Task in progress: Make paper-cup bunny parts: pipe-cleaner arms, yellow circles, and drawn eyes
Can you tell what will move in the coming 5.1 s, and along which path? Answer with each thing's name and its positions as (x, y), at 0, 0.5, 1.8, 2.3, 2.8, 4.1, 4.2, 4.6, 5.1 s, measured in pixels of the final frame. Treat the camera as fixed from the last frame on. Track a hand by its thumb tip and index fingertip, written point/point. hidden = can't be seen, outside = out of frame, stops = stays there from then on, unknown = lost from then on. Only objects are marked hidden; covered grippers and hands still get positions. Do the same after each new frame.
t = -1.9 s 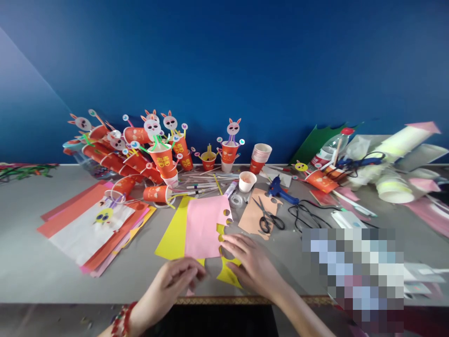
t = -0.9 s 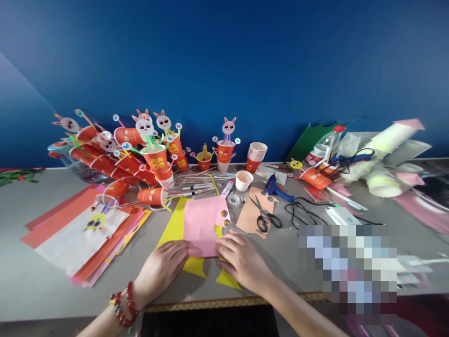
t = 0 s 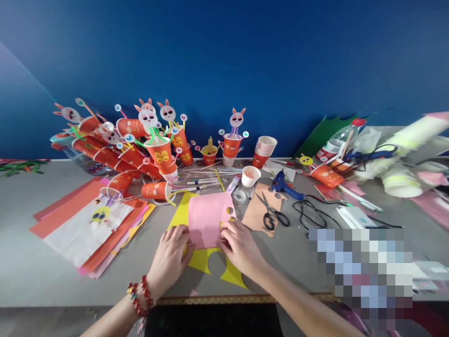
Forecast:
left hand: (191, 243)/(191, 245) (207, 267)/(212, 242) (208, 290)/(207, 250) (188, 280)/(193, 250) (186, 271)/(190, 252) (184, 284)/(193, 252) (181, 285)/(191, 253) (180, 283)/(190, 254) (175, 247)/(185, 241)
right hand: (221, 239)/(223, 243) (220, 240)/(222, 243) (222, 255)/(216, 248) (229, 254)/(219, 247) (205, 249)/(200, 245) (231, 253)/(221, 251) (233, 254)/(222, 251) (203, 249)/(198, 241) (192, 248)/(193, 248)

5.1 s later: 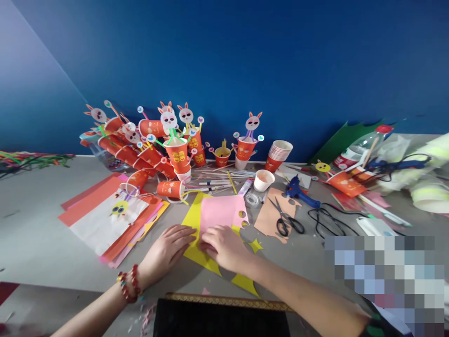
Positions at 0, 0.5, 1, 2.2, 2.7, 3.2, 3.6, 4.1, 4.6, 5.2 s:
pink paper strip: hidden hidden hidden (203, 254) (206, 257) (208, 258) (211, 257) (210, 254) (213, 258) (218, 267)
left hand: (189, 245)/(198, 240) (199, 240)/(202, 236) (201, 243)/(202, 237) (211, 234)/(222, 221) unknown
right hand: (204, 247)/(205, 248) (202, 245)/(203, 247) (201, 249)/(203, 254) (204, 253)/(205, 259) (213, 255)/(213, 263) (220, 255)/(214, 260) (225, 255)/(222, 263) (222, 254)/(220, 260) (226, 254)/(221, 258) (236, 256)/(231, 264)

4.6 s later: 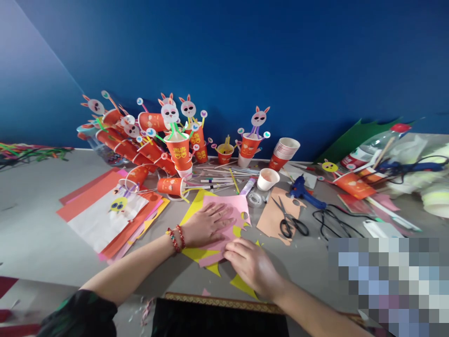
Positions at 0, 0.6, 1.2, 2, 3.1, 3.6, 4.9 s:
pink paper sheet: (223, 220) (223, 221) (223, 221) (225, 220) (136, 217) (130, 217) hidden
pink paper strip: (214, 258) (219, 268) (228, 281) (236, 259) (235, 257) stops
left hand: (226, 238)/(234, 220) (225, 239)/(236, 220) (226, 239)/(236, 220) (220, 237)/(230, 223) (127, 236)/(135, 217) (154, 220)/(152, 205) unknown
right hand: (228, 256)/(223, 259) (237, 258)/(232, 266) (248, 266)/(241, 272) (256, 253)/(251, 256) (255, 254)/(251, 257) (254, 253)/(251, 258) (253, 252)/(249, 253)

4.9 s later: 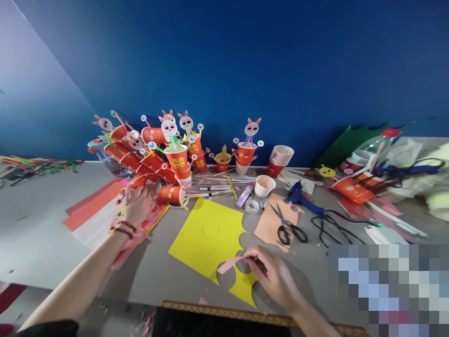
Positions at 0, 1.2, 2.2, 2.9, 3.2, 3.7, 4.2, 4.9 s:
pink paper strip: (231, 263) (226, 238) (232, 240) (233, 247) (232, 247) (232, 246) (233, 244) (235, 241)
right hand: (249, 259)/(246, 261) (241, 239)/(233, 232) (235, 235)/(236, 236) (234, 238)/(238, 245) (233, 238)/(236, 245) (234, 237)/(237, 245) (235, 236)/(238, 245) (239, 231)/(240, 241)

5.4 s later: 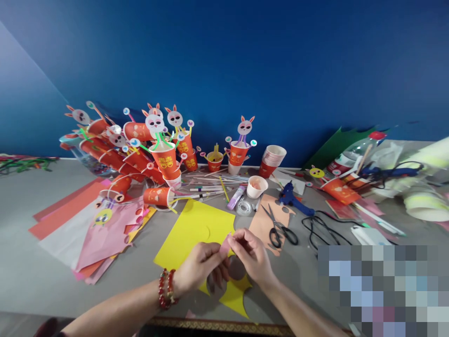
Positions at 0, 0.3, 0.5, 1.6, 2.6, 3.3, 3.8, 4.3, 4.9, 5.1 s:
pink paper strip: (225, 247) (221, 250) (222, 248) (223, 251) (224, 244) (220, 237) (221, 237) (218, 236) (215, 240) (210, 234)
black-handled scissors: (277, 227) (277, 227) (277, 227) (277, 227) (277, 227) (276, 223) (279, 227) (295, 226) (230, 233) (231, 228)
left hand: (229, 249)/(228, 265) (222, 240)/(223, 244) (221, 242)/(221, 248) (219, 251)/(220, 253) (222, 236)/(219, 244) (219, 234)/(225, 241) (220, 236)/(229, 241) (216, 231)/(224, 244) (216, 235)/(220, 247) (217, 236)/(220, 242)
right hand: (230, 237)/(231, 247) (226, 241)/(231, 251) (224, 244)/(228, 250) (225, 247)/(227, 252) (226, 245)/(229, 248) (264, 229)/(268, 232) (281, 231)/(287, 238) (288, 242)/(281, 232) (218, 237)/(228, 231) (219, 237)/(230, 231)

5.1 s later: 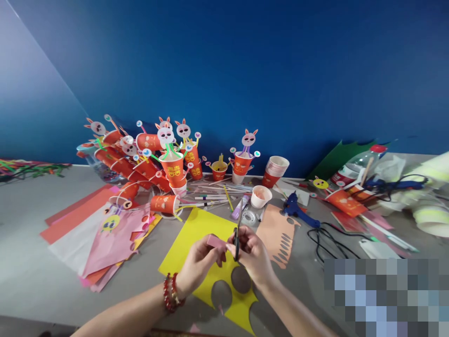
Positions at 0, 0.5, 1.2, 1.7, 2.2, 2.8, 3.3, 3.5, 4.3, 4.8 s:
pink paper strip: (216, 242) (204, 229) (202, 228) (202, 227) (201, 226) (203, 224) (204, 222) (205, 222) (209, 224) (213, 224)
black-handled scissors: (237, 237) (227, 245) (219, 250) (220, 250) (220, 250) (222, 250) stops
left hand: (223, 245)/(225, 252) (211, 230)/(213, 236) (208, 229)/(212, 234) (208, 229)/(211, 234) (207, 228)/(210, 232) (206, 226)/(208, 232) (204, 225)/(203, 232) (203, 224)/(203, 231) (210, 229)/(210, 239) (207, 227)/(208, 235)
right hand: (224, 246)/(235, 241) (222, 253)/(230, 256) (217, 262)/(227, 266) (218, 261)/(229, 266) (219, 260)/(230, 265) (219, 261)/(234, 264) stops

